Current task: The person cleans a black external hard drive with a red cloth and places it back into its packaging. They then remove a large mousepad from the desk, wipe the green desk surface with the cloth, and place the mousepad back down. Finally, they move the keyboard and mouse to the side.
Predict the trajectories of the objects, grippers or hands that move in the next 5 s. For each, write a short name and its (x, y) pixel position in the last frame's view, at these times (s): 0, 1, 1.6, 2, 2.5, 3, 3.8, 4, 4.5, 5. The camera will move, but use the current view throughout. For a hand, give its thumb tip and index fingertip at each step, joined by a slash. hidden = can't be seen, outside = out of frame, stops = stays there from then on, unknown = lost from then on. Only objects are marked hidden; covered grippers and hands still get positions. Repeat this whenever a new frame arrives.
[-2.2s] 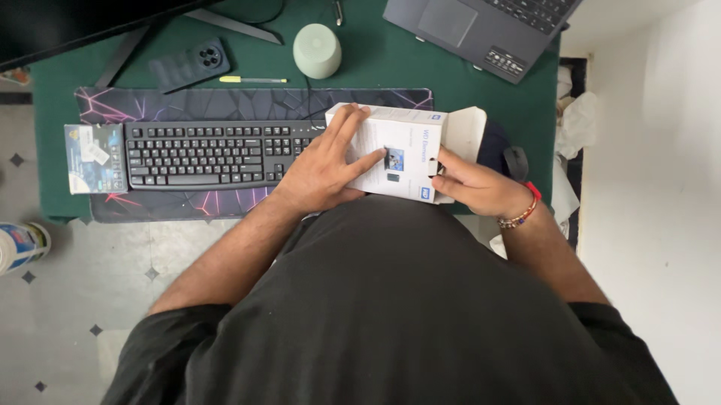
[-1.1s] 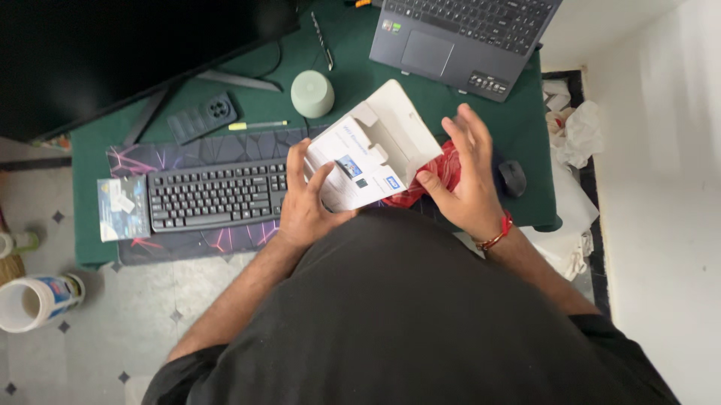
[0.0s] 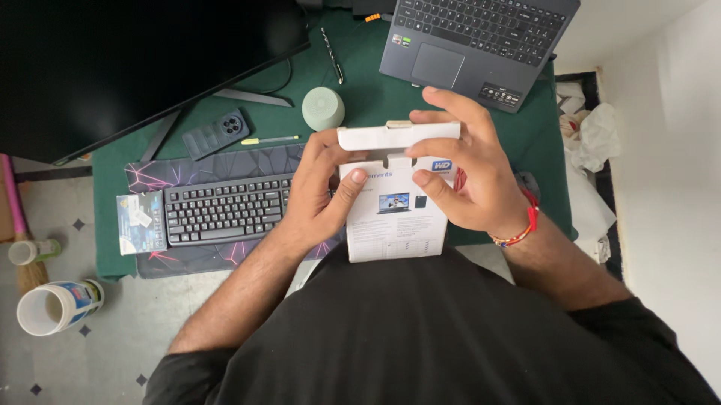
white WD Elements box: (397, 194) (394, 206) (392, 213) (392, 214) (394, 213) (393, 217) (387, 218) (385, 218) (389, 222) (395, 220)
left hand: (363, 173)/(363, 148) (352, 173)/(352, 145) (356, 170)/(365, 156) (350, 165)/(366, 153) (349, 169)/(366, 156) (350, 170)/(368, 161) (370, 209)/(358, 182) (366, 201)/(354, 179) (371, 212)/(361, 189) (370, 208)/(363, 189)
right hand: (416, 172)/(412, 152) (405, 192)/(412, 181) (407, 202)/(409, 193) (422, 175)/(425, 164) (426, 162)/(425, 149) (427, 171)/(424, 166) (395, 209)/(408, 190) (395, 205)/(404, 197) (406, 199)/(410, 194) (407, 194)/(407, 160)

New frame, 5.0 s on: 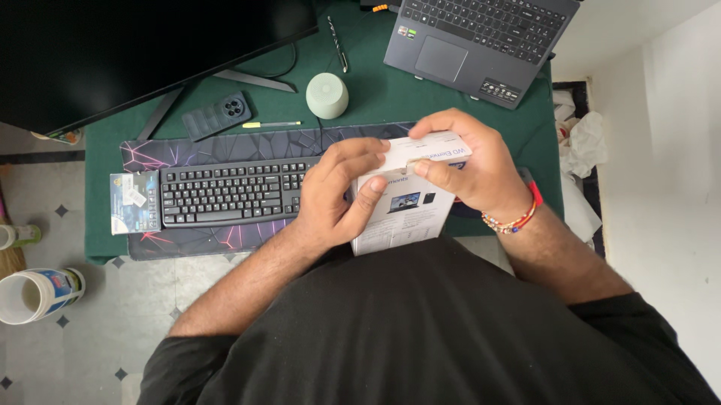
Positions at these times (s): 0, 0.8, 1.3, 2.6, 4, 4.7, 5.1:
white WD Elements box: (406, 191) (346, 159) (327, 157) (356, 145) (329, 167) (311, 172) (334, 184)
red striped cloth: (471, 159) (471, 159) (411, 178) (426, 119) (366, 161) (348, 166) (408, 170)
left hand: (382, 178)/(376, 157) (322, 150)/(310, 127) (297, 150)/(289, 137) (310, 120)/(314, 102) (343, 131)/(364, 110) (342, 150)/(367, 133) (299, 170)/(336, 159)
right hand: (417, 167)/(418, 134) (377, 178)/(376, 146) (432, 177)/(440, 162) (439, 107)/(415, 98) (354, 199)/(326, 161) (349, 227)/(312, 190) (432, 176)/(425, 163)

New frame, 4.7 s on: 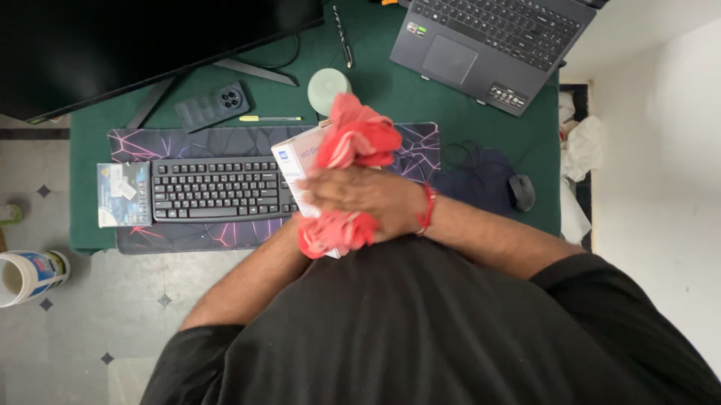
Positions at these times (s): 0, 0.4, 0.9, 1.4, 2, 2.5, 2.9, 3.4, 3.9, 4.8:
white WD Elements box: (311, 174) (330, 188) (251, 233) (66, 206) (107, 194) (71, 204) (21, 256) outside outside (5, 49)
red striped cloth: (349, 169) (409, 170) (408, 157) stops
left hand: (345, 154)/(371, 136) (298, 170)/(337, 159) (216, 220)/(250, 195) (48, 194)/(60, 199) (116, 187)/(97, 185) (61, 200)/(78, 194) (7, 258)/(16, 243) outside outside outside/(28, 28)
right hand: (349, 234)/(313, 197) (433, 180)/(427, 166) (474, 145)/(516, 105) (378, 140)/(385, 125) (297, 168)/(297, 159) (316, 173)/(317, 166) (277, 154)/(277, 151) (202, 218)/(202, 212) (173, 228)/(171, 221) (94, 281)/(115, 269)

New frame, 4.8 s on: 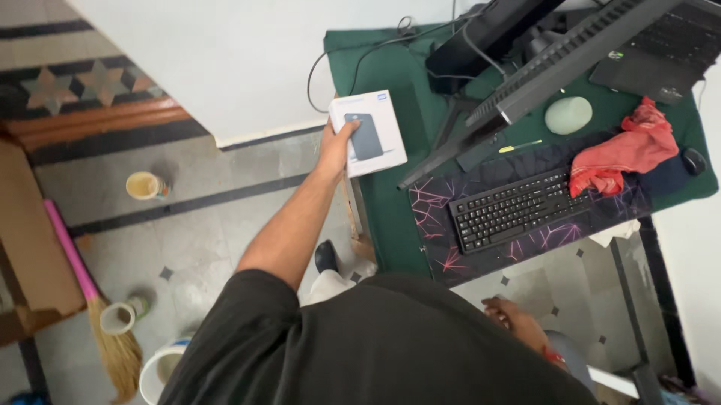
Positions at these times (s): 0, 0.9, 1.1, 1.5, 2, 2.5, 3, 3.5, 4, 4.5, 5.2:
white WD Elements box: (367, 133) (412, 91) (402, 77) hidden hidden hidden hidden hidden hidden hidden hidden
red striped cloth: (625, 152) (625, 152) (625, 152) (625, 152) (625, 152) (625, 152) (659, 148) (698, 114) outside stops
black Logitech keyboard: (520, 209) (520, 209) (520, 209) (520, 209) (520, 209) (520, 209) (532, 206) (499, 206) (547, 193) (612, 165) (703, 94)
large dark mousepad with purple pattern: (535, 234) (535, 234) (535, 234) (535, 234) (535, 234) (535, 234) (535, 234) (535, 234) (535, 234) (535, 234) (499, 200)
left hand: (356, 122)/(350, 110) (396, 84)/(368, 71) (379, 126)/(369, 103) (380, 182)/(367, 157) (439, 264)/(419, 236) (452, 259)/(429, 233) (497, 234)/(474, 217) (463, 238)/(439, 234) (463, 227)/(448, 228) (505, 189)/(494, 185) (443, 229)/(412, 229)
right hand: (490, 312)/(487, 299) (489, 347)/(490, 330) (495, 346)/(493, 333) (522, 323)/(516, 312) (585, 299)/(579, 290) (613, 280)/(608, 271) (652, 176)/(660, 156) (716, 125)/outside (597, 180)/(592, 164) (660, 145)/(643, 144) outside

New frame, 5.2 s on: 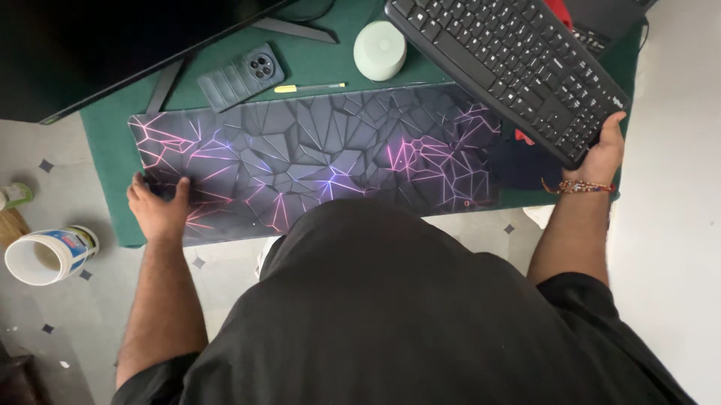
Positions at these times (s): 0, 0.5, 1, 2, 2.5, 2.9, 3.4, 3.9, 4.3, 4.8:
black Logitech keyboard: (513, 62) (468, 125) (424, 146) (388, 137) (130, 383) (130, 383) (130, 383) (130, 383) (130, 383) hidden
large dark mousepad with purple pattern: (315, 161) (312, 173) (290, 173) (214, 194) (218, 245) (234, 309) (233, 335) (220, 324) (235, 315) (226, 309)
left hand: (186, 183)/(136, 175) (143, 194)/(133, 193) (114, 205)/(106, 207) outside (29, 359)/(26, 357) outside outside outside outside outside
right hand: (624, 113)/(597, 95) (581, 133)/(560, 125) (530, 133)/(516, 128) (482, 149)/(493, 133) (361, 166)/(360, 137) (338, 205)/(339, 177) (271, 254)/(263, 241) (162, 296)/(155, 286) (167, 256)/(163, 247) (144, 234)/(141, 222)

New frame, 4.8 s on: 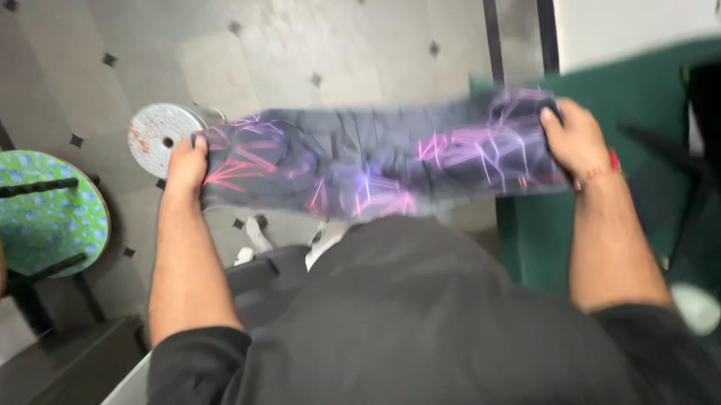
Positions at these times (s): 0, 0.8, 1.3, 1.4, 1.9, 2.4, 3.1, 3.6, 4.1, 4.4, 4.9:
large dark mousepad with purple pattern: (377, 160) (382, 108) (348, 44) (331, 71) outside outside outside outside outside outside outside
left hand: (196, 129)/(195, 135) (251, 127)/(244, 121) (341, 79)/(337, 65) (276, 74)/(269, 63) (185, 55)/(182, 45) (41, 142)/(45, 135) outside (111, 49)/(120, 47) outside outside outside
right hand: (544, 112)/(549, 103) (499, 49)/(491, 53) (352, 68)/(352, 56) (368, 36)/(379, 30) outside unknown

